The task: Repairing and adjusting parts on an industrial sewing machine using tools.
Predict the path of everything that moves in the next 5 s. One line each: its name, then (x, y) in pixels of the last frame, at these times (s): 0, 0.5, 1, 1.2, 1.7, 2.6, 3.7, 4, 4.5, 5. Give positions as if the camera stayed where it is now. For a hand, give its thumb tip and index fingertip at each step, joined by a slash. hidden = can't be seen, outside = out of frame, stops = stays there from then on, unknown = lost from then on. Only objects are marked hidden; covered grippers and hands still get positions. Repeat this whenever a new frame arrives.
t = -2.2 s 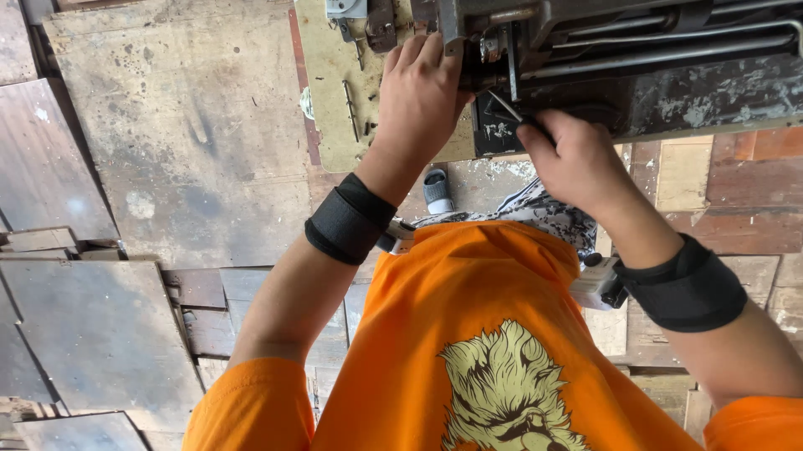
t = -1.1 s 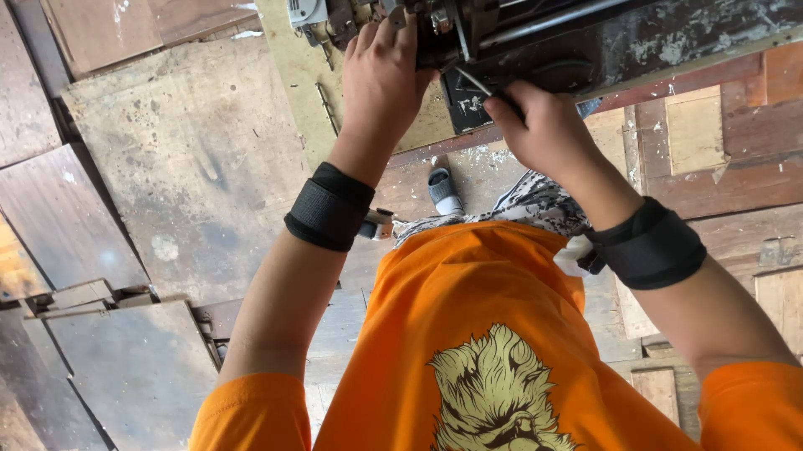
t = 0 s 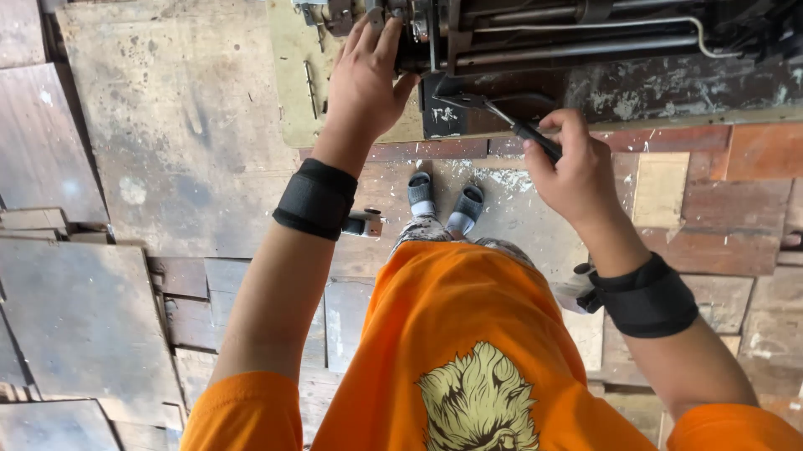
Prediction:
black-handled screwdriver: (527, 132) (506, 107) (441, 111) (432, 107) (470, 134) (483, 77) (462, 67) (460, 71) (435, 60) (429, 60)
left hand: (413, 74)/(393, 14) (378, 56)/(366, 58) (349, 56)/(340, 47) (366, 39)/(355, 16) outside (396, 11)/(388, 5) outside (403, 5)/outside (404, 20)/(397, 3) (396, 20)/(392, 0)
right hand: (529, 142)/(545, 125) (514, 114)/(521, 100) (441, 114)/(456, 110) (439, 125)/(455, 120) (484, 145)/(484, 138) (478, 93)/(490, 96) (462, 82)/(471, 101) (462, 84)/(462, 105) (437, 70)/(432, 86) (430, 70)/(427, 92)

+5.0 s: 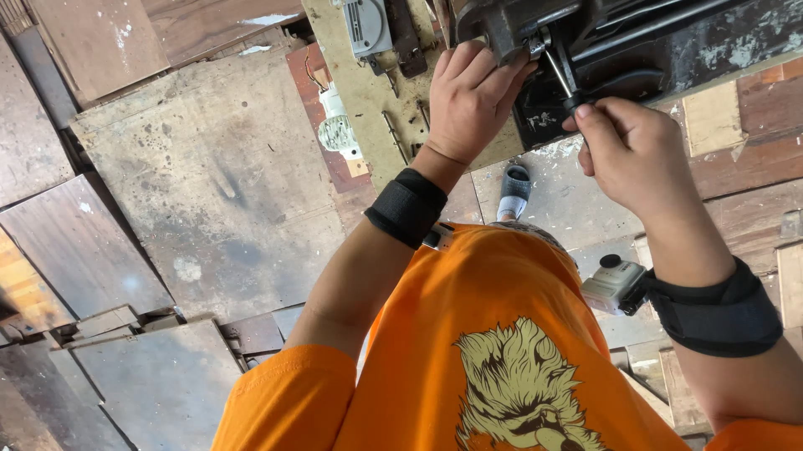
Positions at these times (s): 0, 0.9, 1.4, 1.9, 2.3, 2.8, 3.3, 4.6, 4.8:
black-handled screwdriver: (573, 100) (564, 101) (566, 102) (567, 101) (560, 94) (560, 100) (562, 95) (557, 92) (561, 98)
left hand: (527, 68)/(524, 51) (517, 71)/(512, 53) (518, 67)/(512, 53) (521, 65)/(515, 53) (520, 65)/(513, 54) stops
right hand: (582, 111)/(571, 131) (553, 108)/(572, 136) (561, 109)/(576, 112) (553, 106)/(577, 108) (559, 97)/(574, 113) (564, 109)/(576, 116) (574, 90)/(564, 111) (560, 96)/(558, 107) (567, 103)/(564, 112)

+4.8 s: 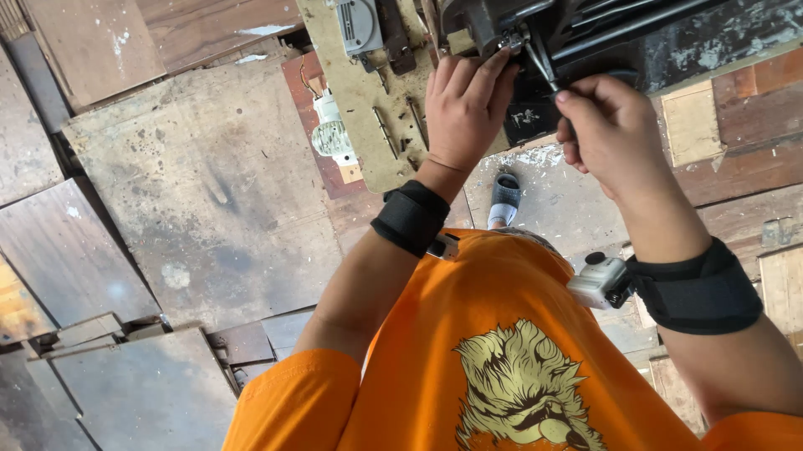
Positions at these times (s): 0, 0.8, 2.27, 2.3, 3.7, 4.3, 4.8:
black-handled screwdriver: (556, 91) (550, 96) (551, 97) (550, 97) (537, 86) stops
left hand: (511, 66)/(506, 47) (510, 56)/(502, 45) (515, 63)/(499, 51) (513, 62)/(500, 50) (492, 52)/(471, 64) (500, 53)/(472, 55) (496, 52)/(476, 36)
right hand: (561, 96)/(559, 105) (564, 81)/(541, 105) (565, 83)/(544, 110) (565, 83)/(544, 110) (541, 88)/(547, 90) (535, 88)/(538, 92) (535, 87)/(537, 94)

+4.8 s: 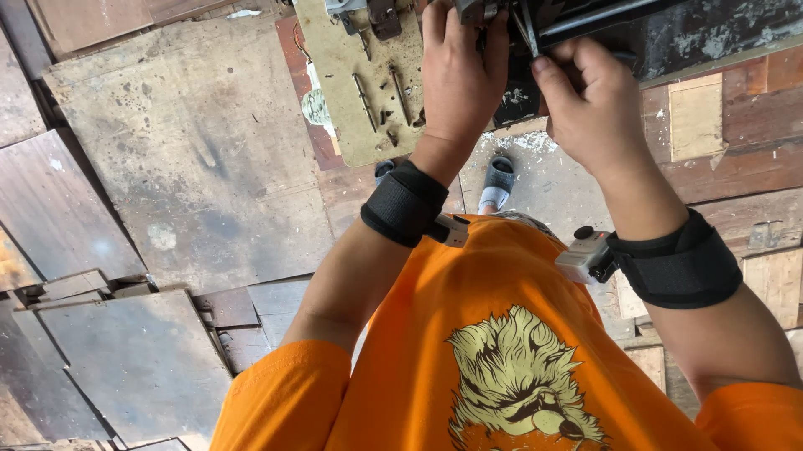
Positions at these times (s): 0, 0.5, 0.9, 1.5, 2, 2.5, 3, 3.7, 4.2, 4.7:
black-handled screwdriver: (537, 60) (540, 60) (543, 58) (543, 66) (536, 63) (537, 72) (533, 84) (499, 137) (509, 126) (523, 146)
left hand: (501, 23)/(480, 4) (508, 28)/outside (502, 30)/(482, 19) (502, 22)/(489, 13) (502, 22)/(489, 11) (503, 29)/(490, 19) (504, 41)/(487, 35) (517, 46)/(500, 37) (501, 61)/(496, 44) (553, 49)/(557, 16)
right hand: (538, 64)/(541, 72) (538, 66)/(540, 75) (545, 62)/(544, 76) (550, 61)/(539, 83) (540, 65)/(535, 82) (552, 66)/(534, 98) (519, 91)/(544, 92) (501, 145)/(502, 129) (506, 143)/(518, 119) (516, 151)/(524, 136)

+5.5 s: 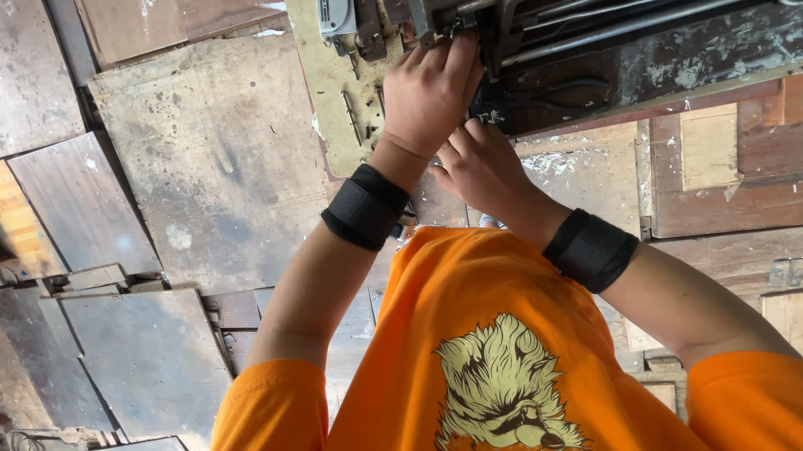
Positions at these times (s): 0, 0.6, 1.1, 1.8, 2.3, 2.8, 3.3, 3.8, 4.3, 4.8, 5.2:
black-handled screwdriver: (445, 163) (447, 141) (434, 119) (431, 117) (432, 120) (445, 139) (488, 92) (467, 74) (479, 48) (470, 59) (476, 87)
left hand: (476, 54)/(469, 36) (472, 51)/(464, 36) (380, 84)/(375, 80) (329, 72)/(323, 70) (325, 71)/(326, 67) (311, 61)/(297, 55) (445, 49)/(430, 48) (438, 38)/(428, 32) (435, 39)/(427, 35) (429, 34)/(419, 34) (433, 42)/(419, 36)
right hand: (434, 169)/(439, 147) (436, 174)/(436, 146) (439, 163)/(437, 140) (442, 161)/(432, 138) (440, 170)/(433, 137) (467, 151)/(465, 135) (489, 108)/(503, 102) (460, 88)/(475, 80) (475, 62)/(485, 60) (469, 78)/(477, 61) (477, 107)/(488, 96)

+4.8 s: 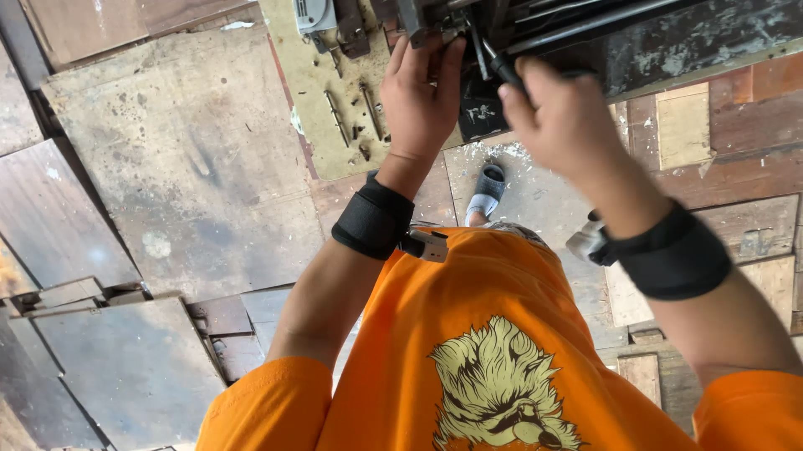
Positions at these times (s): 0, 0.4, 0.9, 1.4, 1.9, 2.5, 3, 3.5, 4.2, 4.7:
black-handled screwdriver: (504, 69) (508, 97) (504, 89) (499, 93) (508, 69) (512, 84) (504, 83) (516, 96) (518, 85) (502, 67)
left hand: (460, 43)/(448, 43) (462, 51)/(448, 45) (466, 49)/(454, 44) (466, 52)/(453, 46) (466, 47)/(452, 46) (470, 50)/(457, 44) (466, 48)/(453, 42) (473, 47)/(441, 56) (453, 26)/(431, 52) (454, 42)/(435, 38)
right hand: (504, 89)/(511, 71) (509, 118)/(520, 105) (498, 105)/(510, 94) (492, 112)/(504, 101) (504, 79)/(518, 70) (508, 99)/(518, 98) (495, 95)/(510, 88) (516, 112)/(526, 108) (518, 103)/(531, 92) (498, 83)/(509, 75)

